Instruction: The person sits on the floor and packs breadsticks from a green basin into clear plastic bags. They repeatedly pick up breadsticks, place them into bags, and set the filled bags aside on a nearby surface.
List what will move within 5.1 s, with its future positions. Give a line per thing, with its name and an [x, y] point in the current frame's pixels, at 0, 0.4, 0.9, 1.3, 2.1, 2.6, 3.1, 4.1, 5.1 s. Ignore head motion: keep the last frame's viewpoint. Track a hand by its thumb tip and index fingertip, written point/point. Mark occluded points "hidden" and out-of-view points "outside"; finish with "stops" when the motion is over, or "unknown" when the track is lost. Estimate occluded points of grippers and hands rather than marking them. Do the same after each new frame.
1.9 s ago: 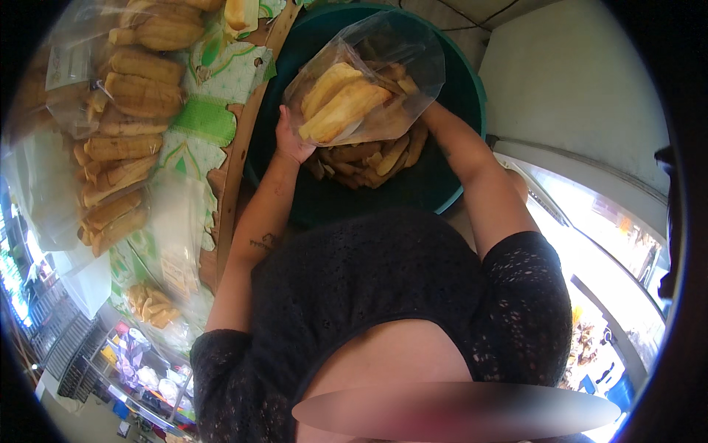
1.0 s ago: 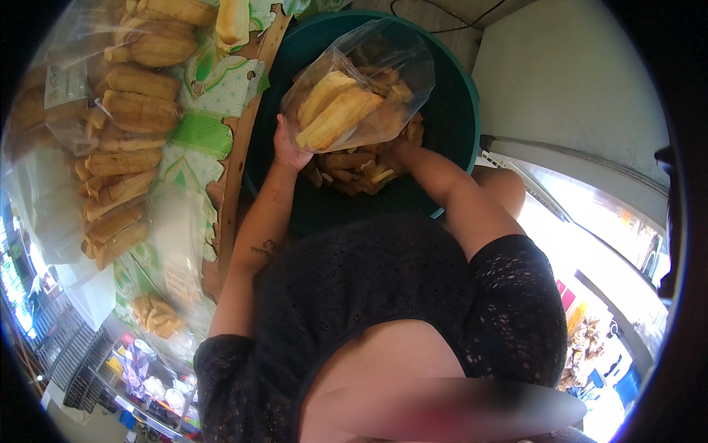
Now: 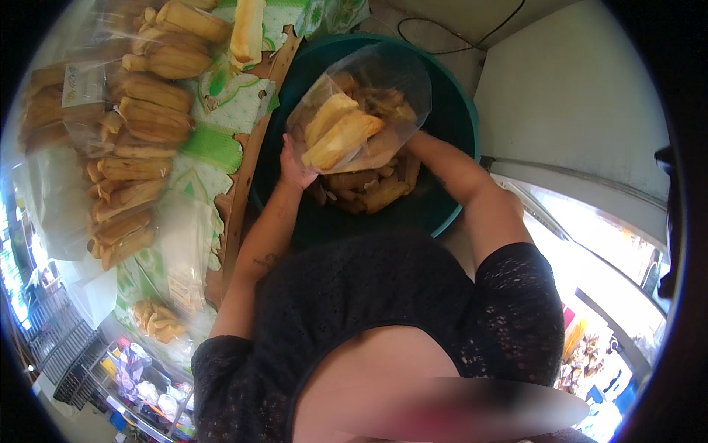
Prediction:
clear plastic bag of breadsticks: [354, 114] [359, 121] [352, 112] [344, 109] [358, 119] [364, 133] [318, 123] [335, 97] [346, 102]
bunch of breadsticks: hidden hidden [427, 153] [427, 99] [359, 138] [345, 144] hidden hidden hidden
left hand: [282, 130]/[312, 121] [285, 135]/[311, 119] [281, 130]/[302, 113] [276, 128]/[307, 112] [284, 128]/[321, 105] [295, 129]/[320, 120] [261, 142]/[288, 127] [278, 124]/[306, 111] [279, 122]/[309, 114]
right hand: [389, 152]/[381, 134] [394, 148]/[385, 126] [445, 179]/[419, 151] [458, 119]/[434, 74] [424, 162]/[391, 115] [458, 98]/[441, 92] [323, 104]/[315, 86] [376, 151]/[372, 132] [391, 140]/[392, 125]

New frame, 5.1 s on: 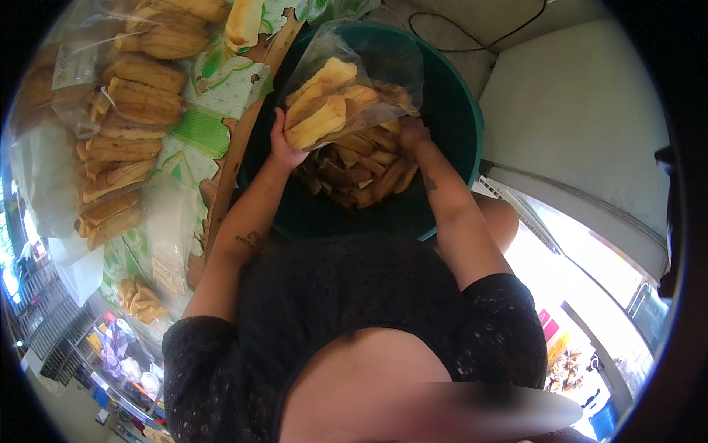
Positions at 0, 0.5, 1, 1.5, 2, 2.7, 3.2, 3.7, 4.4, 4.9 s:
clear plastic bag of breadsticks: [345, 91] [332, 98] [343, 108] [350, 101] [353, 104] [353, 117] [361, 103] [376, 133] [368, 113] [378, 121]
bunch of breadsticks: hidden hidden hidden [439, 93] [395, 103] [378, 112] [391, 105] [369, 144] [377, 126] [387, 136]
left hand: [274, 107]/[306, 100] [263, 116]/[295, 109] [264, 115]/[296, 107] [278, 108]/[312, 98] [268, 107]/[303, 92] [294, 107]/[317, 92] [276, 117]/[305, 92] [313, 96]/[345, 115] [293, 100]/[324, 95] [297, 101]/[304, 56]
right hand: [390, 134]/[392, 119] [350, 151]/[354, 130] [356, 152]/[350, 129] [465, 122]/[453, 84] [421, 117]/[398, 78] [364, 145]/[347, 113] [443, 109]/[441, 83] [413, 171]/[390, 115] [461, 150]/[451, 118] [453, 168]/[435, 122]

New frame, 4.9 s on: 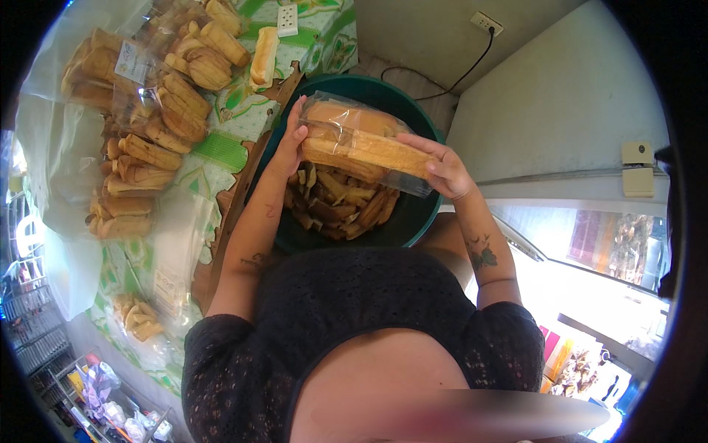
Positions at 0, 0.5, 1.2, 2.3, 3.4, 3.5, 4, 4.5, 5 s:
clear plastic bag of breadsticks: [363, 142] [368, 154] [362, 135] [364, 133] [377, 144] [377, 145] [366, 150] [404, 161] [368, 161]
bunch of breadsticks: [371, 150] [354, 152] hidden hidden hidden hidden hidden hidden hidden
left hand: [303, 129]/[304, 100] [312, 132]/[319, 119] [284, 132]/[306, 115] [277, 142]/[297, 110] [289, 150]/[315, 124] [284, 148]/[314, 123] [311, 138]/[330, 133] [330, 159]/[330, 151] [306, 161]/[337, 156]
right hand: [421, 165]/[404, 136] [393, 164]/[381, 128] [404, 133]/[405, 126] [409, 115]/[417, 102] [412, 134]/[414, 113] [411, 135]/[412, 113] [410, 157]/[402, 128] [396, 129]/[392, 123] [427, 127]/[410, 126]

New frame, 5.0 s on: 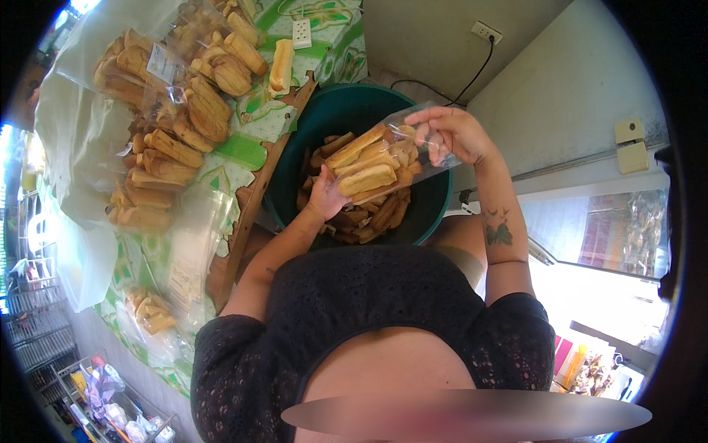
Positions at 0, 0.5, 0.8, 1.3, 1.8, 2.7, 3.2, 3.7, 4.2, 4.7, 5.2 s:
clear plastic bag of breadsticks: [378, 158] [377, 164] [370, 161] [358, 155] [313, 179] [207, 145] stops
empty clear plastic bag with label: hidden hidden hidden hidden hidden [191, 258] [192, 275] [385, 185] [372, 158] [360, 177] [362, 178]
left hand: [320, 163]/[350, 161] [320, 153]/[346, 153] [310, 154]/[339, 155] [309, 163]/[339, 160] [327, 198]/[296, 137] [223, 227]/[184, 217] [216, 256]/[209, 240] [382, 155]/[394, 154] [371, 151]/[379, 155] [360, 157]/[376, 168] [359, 153]/[375, 162]
right hand: [430, 124]/[415, 124] [400, 181]/[390, 164] [432, 160]/[418, 156] [403, 169]/[379, 147] [278, 138]/[268, 140] [226, 225]/[197, 216] [227, 241]/[201, 238] [390, 174]/[392, 165] [372, 170]/[378, 147] [356, 185]/[374, 151] [360, 181]/[365, 147]

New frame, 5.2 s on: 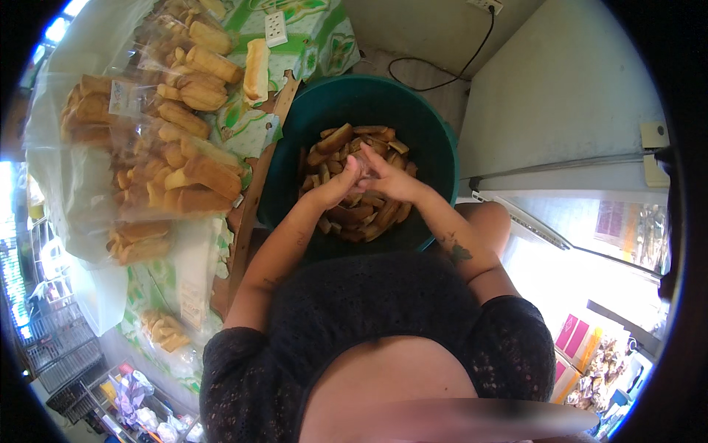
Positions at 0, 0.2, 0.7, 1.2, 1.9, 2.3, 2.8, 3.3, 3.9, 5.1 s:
empty clear plastic bag with label: [360, 179] [366, 185] [370, 154] [408, 172] [402, 181] [404, 207] [406, 196] [393, 193] [368, 179] [409, 201]
left hand: [352, 156]/[373, 160] [377, 180]/[374, 171] [335, 167]/[352, 147] [365, 177]/[377, 137] [343, 166]/[344, 148] [350, 201]/[354, 152] [334, 171]/[347, 146] [332, 178]/[337, 139] [300, 166]/[314, 139] [341, 210]/[359, 146]
right hand: [357, 184]/[361, 144] [374, 176]/[368, 156] [405, 148]/[405, 143] [358, 174]/[356, 149] [381, 171]/[367, 157] [361, 184]/[351, 172] [341, 191]/[341, 165] [354, 196]/[345, 174] [424, 136]/[437, 129] [355, 189]/[347, 191]

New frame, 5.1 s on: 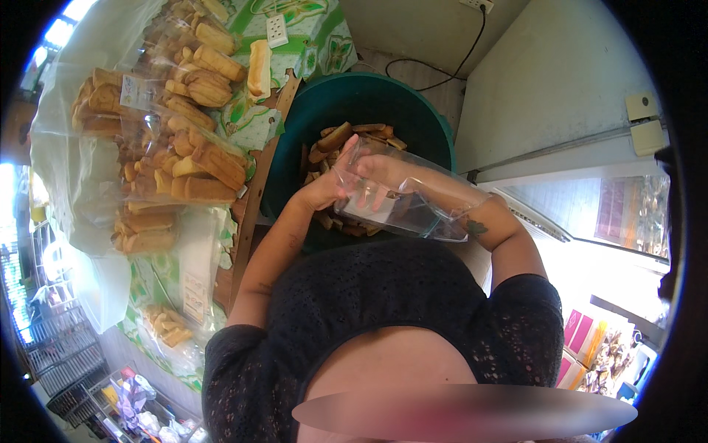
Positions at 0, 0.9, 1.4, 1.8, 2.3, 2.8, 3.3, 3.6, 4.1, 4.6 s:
empty clear plastic bag with label: [407, 190] [369, 138] [344, 127] [341, 126] [353, 139] [358, 147] [367, 145] [362, 144] [365, 166] [367, 143]
golden breadstick: hidden hidden hidden [375, 175] [373, 165] [355, 167] [364, 164] [364, 164] [354, 155] [359, 159]
left hand: [342, 196]/[358, 139] [306, 167]/[287, 125] [286, 165]/[301, 152] [293, 158]/[307, 153] [309, 159]/[310, 159] [350, 171]/[336, 157] [364, 165]/[347, 150] [363, 163]/[345, 149] [355, 156]/[334, 144] [353, 159]/[337, 149]
right hand: [355, 179]/[347, 183] [440, 90]/[442, 82] [387, 200]/[379, 188] [386, 182]/[380, 166] [385, 175]/[386, 156] [369, 164]/[374, 162] [375, 161]/[378, 155] [381, 149]/[381, 148] [380, 149]/[380, 146] [384, 152]/[386, 149]

